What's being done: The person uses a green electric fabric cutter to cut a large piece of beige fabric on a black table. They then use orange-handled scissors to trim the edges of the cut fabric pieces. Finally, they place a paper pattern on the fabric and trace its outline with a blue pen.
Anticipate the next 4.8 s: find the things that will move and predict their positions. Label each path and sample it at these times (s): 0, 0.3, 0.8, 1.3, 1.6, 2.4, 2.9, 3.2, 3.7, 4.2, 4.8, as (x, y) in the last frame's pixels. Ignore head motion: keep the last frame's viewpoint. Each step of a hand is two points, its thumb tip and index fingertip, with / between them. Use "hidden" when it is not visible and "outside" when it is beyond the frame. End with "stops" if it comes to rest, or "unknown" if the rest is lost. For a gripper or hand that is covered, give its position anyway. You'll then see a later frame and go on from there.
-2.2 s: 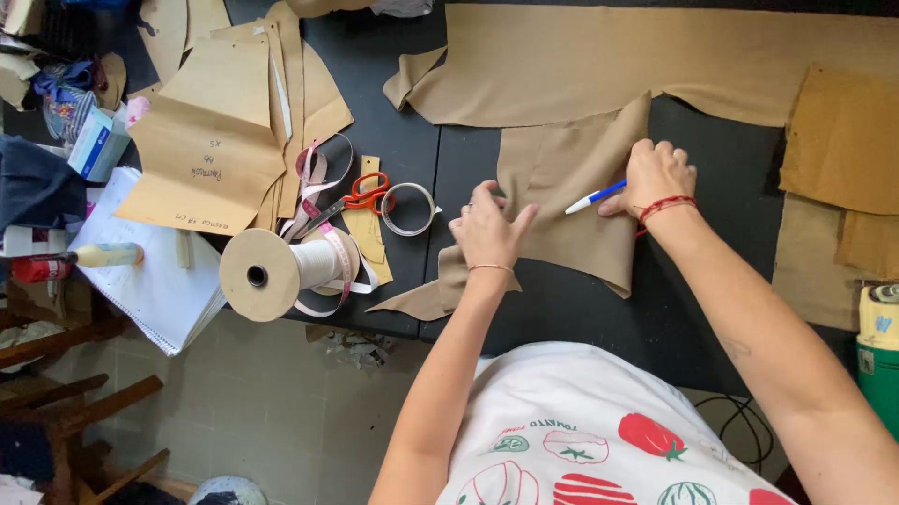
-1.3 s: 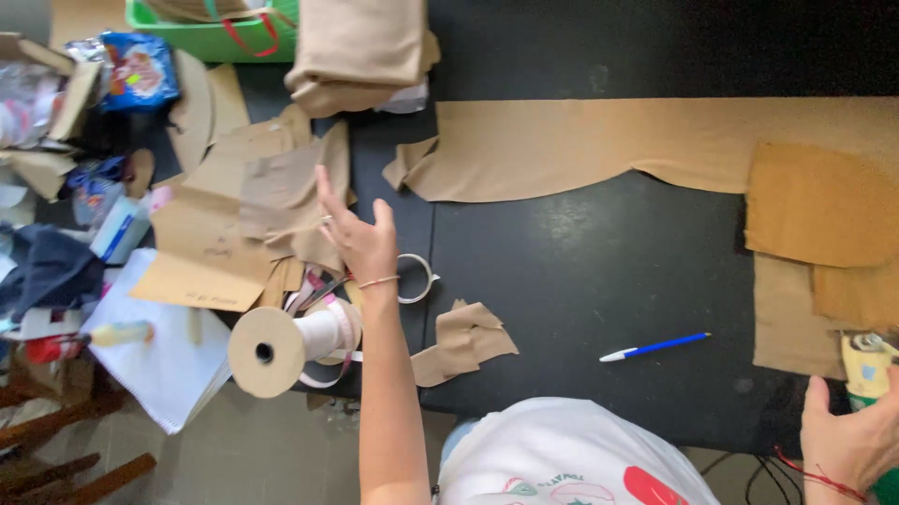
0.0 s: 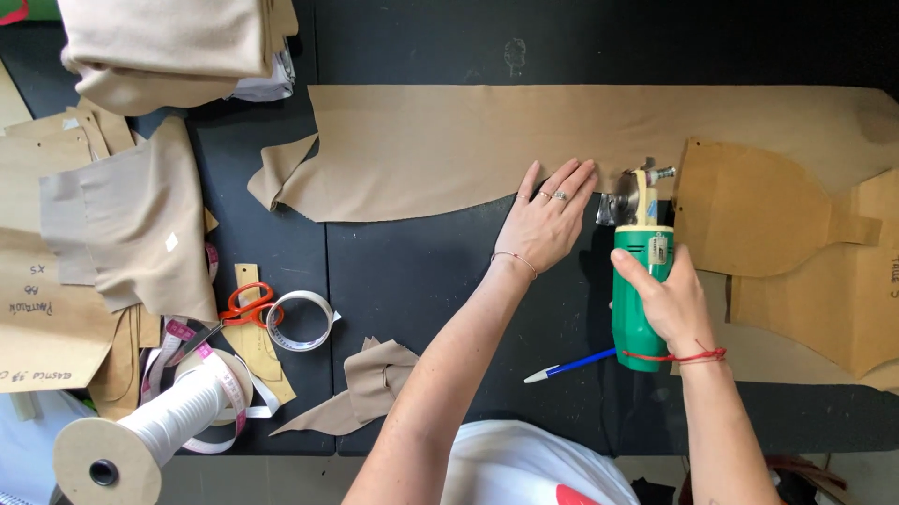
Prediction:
green electric fabric cutter: (642, 274) (642, 243) (655, 209) (677, 181) (691, 164) (653, 121) (599, 119) (568, 124) (535, 124) (510, 100) (479, 62)
left hand: (578, 208)/(599, 175) (573, 209)/(594, 179) (574, 209)/(589, 186) (574, 211)/(587, 188) (574, 211)/(586, 189) (571, 213)/(583, 190) (569, 209)/(582, 186) (517, 184)/(528, 178) (461, 162)/(464, 154) (461, 160)/(462, 151) (464, 157)/(462, 146)
right hand: (606, 253)/(651, 255) (595, 219)/(646, 226) (633, 201)/(654, 193) (656, 189)/(673, 169) (669, 182)/(682, 157) (652, 160)/(649, 113) (595, 158)/(599, 112) (566, 161)/(561, 113) (525, 153)/(540, 123) (504, 126)/(531, 106) (476, 96)/(483, 58)

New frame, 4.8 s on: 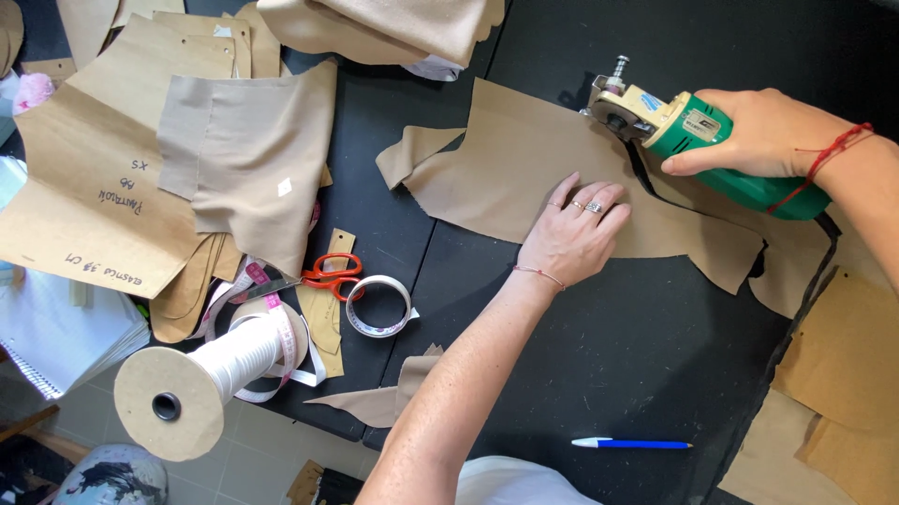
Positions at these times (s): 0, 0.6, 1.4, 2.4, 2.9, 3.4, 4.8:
green electric fabric cutter: (702, 143) (839, 294) outside (790, 467) (794, 473) (786, 470) (741, 466)
bottle-shaped beige fabric piece: (534, 161) (534, 161) (534, 161) (565, 241) (568, 243) (568, 246) (576, 259)
left hand: (620, 221)/(623, 209) (700, 319)/(719, 278) (652, 493)/(663, 489) (658, 484)/(669, 460) (656, 479)/(670, 457) stops
right hand: (662, 166)/(674, 123) (799, 312)/(833, 257) outside outside/(777, 451) outside/(778, 457) outside/(769, 452) (708, 480)/(731, 446)

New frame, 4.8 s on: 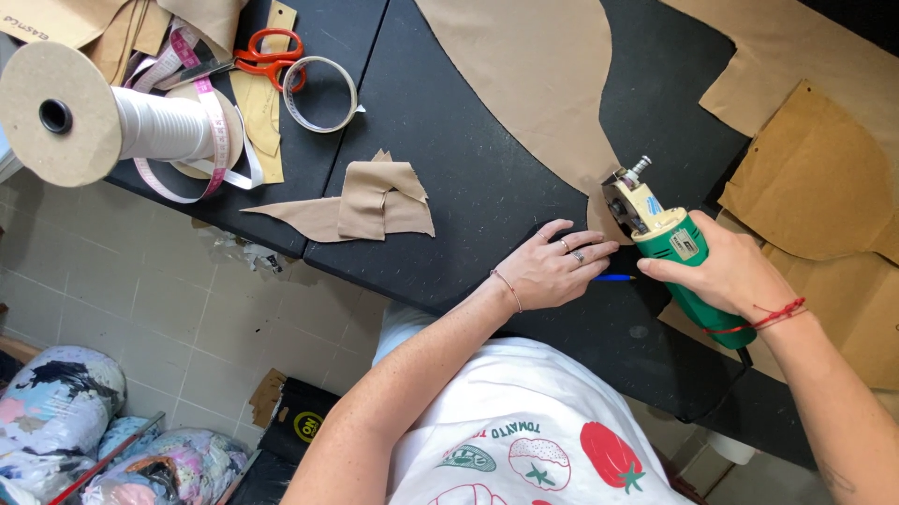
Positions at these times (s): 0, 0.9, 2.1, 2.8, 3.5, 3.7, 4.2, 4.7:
green electric fabric cutter: (676, 252) (649, 193) (591, 139) (560, 148) (530, 251) (504, 243) (555, 330) (494, 325)
bottle-shaped beige fabric piece: (537, 67) (529, 54) (519, 26) (519, 26) (519, 26) (519, 26) (535, 67) (537, 147)
thin beige fabric offcut: hidden (600, 217) (582, 203) (500, 184) hidden hidden hidden hidden
pointed beige fabric scrap: outside outside outside outside outside outside outside (429, 80)
left hand: (592, 279)/(607, 259) (597, 269)/(593, 263) (595, 265)/(615, 238) (490, 233)/(474, 246) (65, 272)/(94, 268) (228, 238)/(237, 239) (501, 187)/(506, 128) (442, 177)/(441, 156)
right hand: (642, 264)/(669, 242) (615, 211)/(646, 188) (564, 170)/(576, 129) (535, 178)/(561, 147) (500, 249)/(531, 225) (477, 238)/(504, 222) (533, 318)/(552, 315) (470, 317)/(493, 321)

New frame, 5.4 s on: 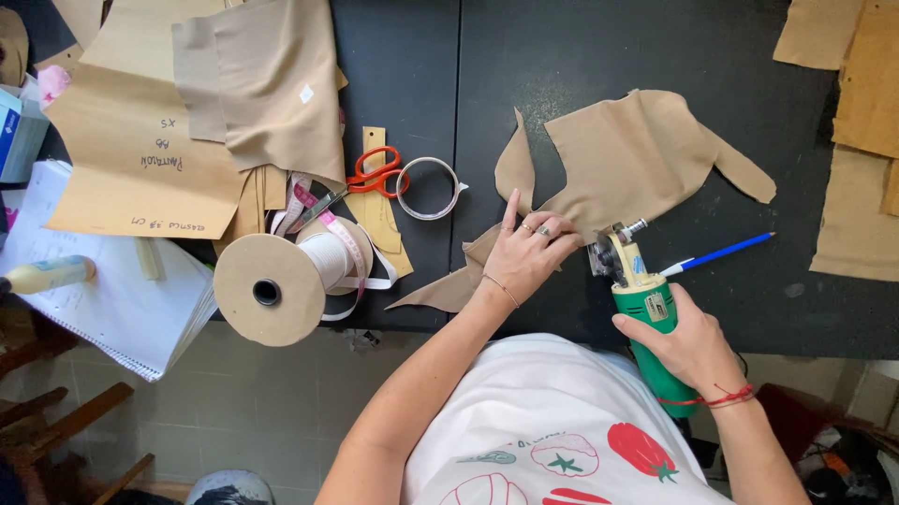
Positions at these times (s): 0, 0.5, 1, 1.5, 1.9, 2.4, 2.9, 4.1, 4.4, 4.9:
green electric fabric cutter: (648, 311) (639, 296) (623, 255) (606, 213) (592, 182) (801, 260) (831, 248) (839, 268) stops
orange-handled scissors: (353, 185) (353, 185) (353, 185) (353, 185) (353, 185) (353, 185) (353, 185) (534, 145) (725, 287) (731, 373)
bottle-shaped beige fabric piece: (639, 157) (636, 156) (642, 152) (648, 143) (639, 172) (639, 172) (639, 172) (639, 172) (641, 173) (690, 183)
pointed beige fabric scrap: (518, 180) (517, 181) (516, 177) (516, 176) (516, 175) (553, 272) (373, 407) hidden hidden hidden
left hand: (564, 231)/(576, 239) (563, 239)/(574, 250) (558, 246)/(566, 249) (570, 254)/(565, 257) (571, 256)/(567, 255) (520, 311)/(515, 315) (365, 435)/(362, 432) (563, 226)/(535, 172) (572, 170)/(574, 168) (686, 246)/(694, 250)
right hand: (621, 320)/(650, 313) (613, 303)/(643, 297) (593, 260)/(625, 251) (565, 218)/(611, 208) (551, 189)/(596, 181) (762, 291)/(828, 260) (807, 257)/(864, 257) (568, 191)/(554, 152) (687, 321)/(698, 315) (782, 416)/(691, 400)

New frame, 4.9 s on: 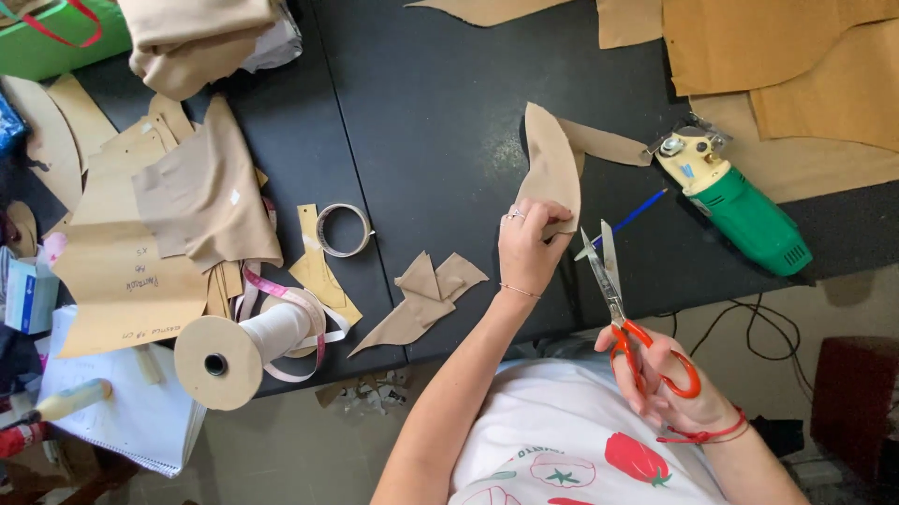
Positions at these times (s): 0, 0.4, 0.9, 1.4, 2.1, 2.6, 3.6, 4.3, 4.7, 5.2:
orange-handled scissors: (620, 320) (619, 323) (614, 320) (610, 317) (602, 301) (602, 295) (603, 236) (621, 144) (607, 91) (591, 91)
bottle-shaped beige fabric piece: (553, 166) (558, 166) (557, 167) (556, 165) (561, 167) (563, 171) (574, 172) (506, 172) (372, 153) (372, 153)
folded beige fabric bundle: (199, 25) (199, 25) (199, 25) (199, 25) (199, 25) (199, 25) (199, 25) (199, 25) (199, 25) outside
left hand: (562, 220)/(564, 221) (571, 220)/(569, 218) (567, 222)/(567, 219) (569, 219)/(567, 217) (571, 221)/(569, 231) (575, 228)/(574, 239) (569, 234)/(568, 249) (432, 182)/(427, 196) (253, 111)/(227, 92) outside
right hand: (655, 344)/(596, 356) (649, 348)/(598, 357) (636, 344)/(594, 357) (632, 339)/(592, 353) (616, 325)/(577, 329) (621, 324)/(572, 323) (630, 253)/(573, 257) (591, 178)/(597, 175) (607, 129)/(611, 113) (574, 106)/(589, 68)

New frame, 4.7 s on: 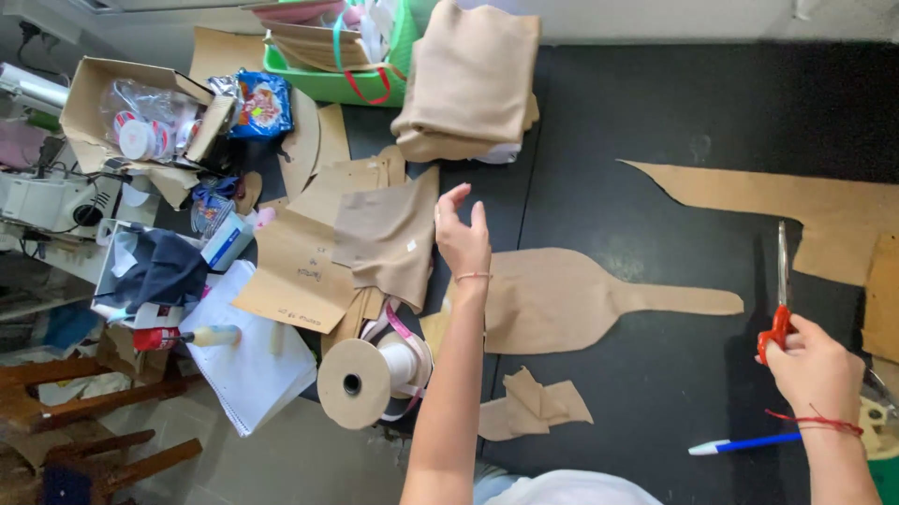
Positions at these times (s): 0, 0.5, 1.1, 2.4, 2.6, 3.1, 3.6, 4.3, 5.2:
orange-handled scissors: (781, 306) (766, 301) hidden (728, 279) stops
bottle-shaped beige fabric piece: hidden hidden hidden (760, 288) (609, 271) (564, 303) stops
folded beige fabric bundle: (471, 73) (473, 66) (638, 101) (606, 155) stops
left hand: (475, 206)/(467, 189) (442, 73)/(427, 96) (512, 128)/(489, 71) (512, 282)/(514, 270) (477, 272)/(510, 268) (512, 294)/(496, 308) (493, 280)/(498, 272) (485, 295)/(493, 265) (501, 310)/(489, 283)
right hand: (768, 341)/(776, 326) (742, 307)/(772, 281) (654, 88)/(666, 45) (735, 260)/(757, 228) (564, 279)/(568, 290) (684, 323)/(703, 311) (718, 294)/(731, 280) (701, 283)/(696, 271) (710, 287)/(714, 277)

